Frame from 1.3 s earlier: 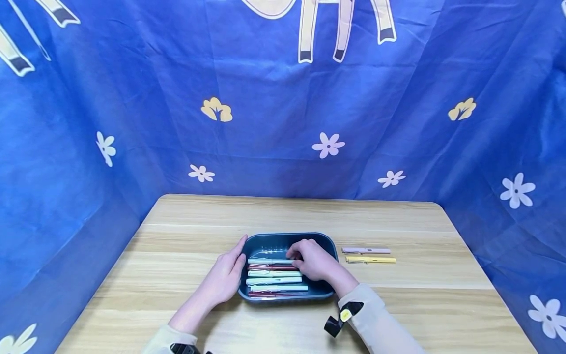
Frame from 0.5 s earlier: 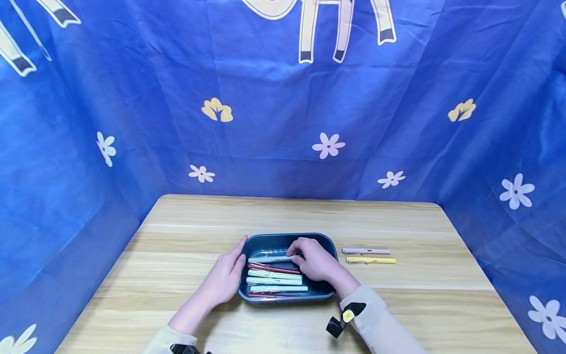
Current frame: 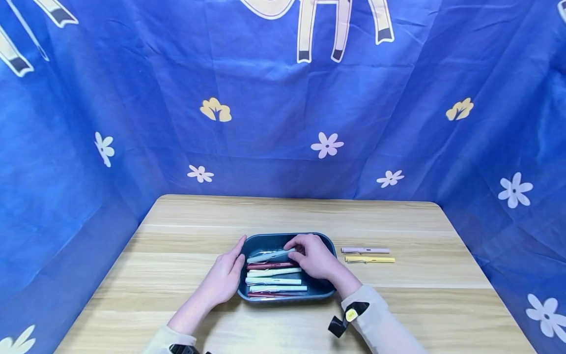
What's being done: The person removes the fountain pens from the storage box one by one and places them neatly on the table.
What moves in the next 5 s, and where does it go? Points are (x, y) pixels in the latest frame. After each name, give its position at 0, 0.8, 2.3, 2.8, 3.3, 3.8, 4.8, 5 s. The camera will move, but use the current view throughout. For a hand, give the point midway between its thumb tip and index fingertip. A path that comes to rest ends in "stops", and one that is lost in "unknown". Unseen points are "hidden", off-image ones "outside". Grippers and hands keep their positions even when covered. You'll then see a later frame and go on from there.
gray-blue fountain pen: (273, 255) (279, 251) (320, 240) (331, 247) (345, 250) (358, 251) (375, 261) (377, 264)
right hand: (271, 253) (278, 247) (326, 239) (337, 246) (351, 250) (365, 252) (382, 263) (384, 265)

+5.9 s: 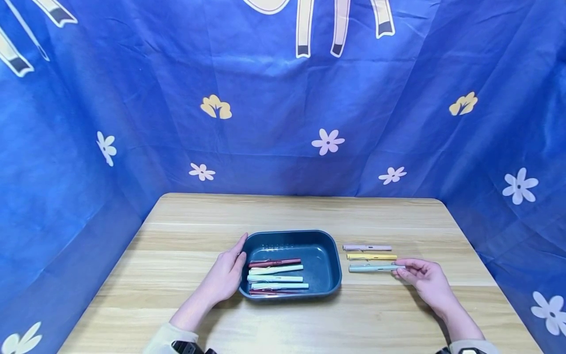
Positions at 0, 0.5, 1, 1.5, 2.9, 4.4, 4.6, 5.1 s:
right hand: (383, 269) (380, 269) (380, 269) (376, 260) (304, 245) (274, 253) (274, 256) (274, 260)

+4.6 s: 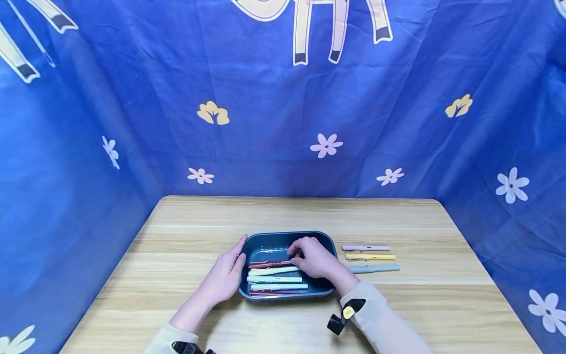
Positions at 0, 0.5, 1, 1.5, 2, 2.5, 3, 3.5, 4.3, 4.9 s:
dark red fountain pen: (274, 264) (275, 265) (276, 265) (275, 262) (276, 258) (277, 256) (280, 252) (290, 250) (311, 246) (331, 248)
right hand: (275, 259) (275, 263) (277, 267) (275, 260) (271, 257) (272, 253) (280, 249) (292, 247) (316, 244) (337, 246)

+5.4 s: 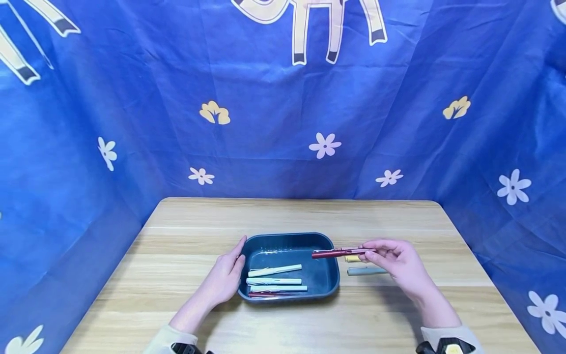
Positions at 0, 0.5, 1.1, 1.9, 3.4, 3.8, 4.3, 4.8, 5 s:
dark red fountain pen: (343, 253) (354, 255) (363, 263) (378, 271) (380, 283) stops
right hand: (351, 252) (362, 256) (372, 264) (388, 272) (387, 285) stops

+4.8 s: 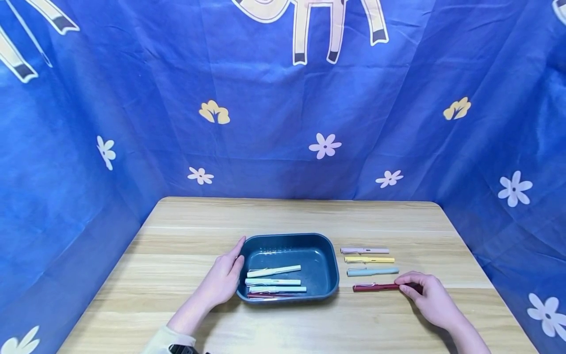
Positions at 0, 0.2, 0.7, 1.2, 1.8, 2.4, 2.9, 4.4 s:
right hand: (384, 287) (384, 287) (385, 285) (384, 279) (379, 264) (365, 256) (352, 252) (313, 246)

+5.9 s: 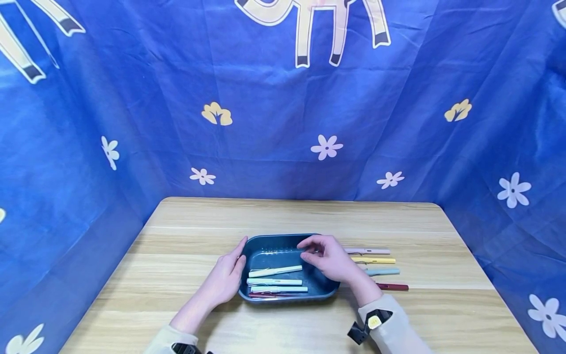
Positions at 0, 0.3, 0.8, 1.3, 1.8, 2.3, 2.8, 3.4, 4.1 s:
right hand: (285, 254) (282, 256) (275, 259) (274, 266) (274, 270) (275, 268) (272, 264) (269, 263) (269, 259)

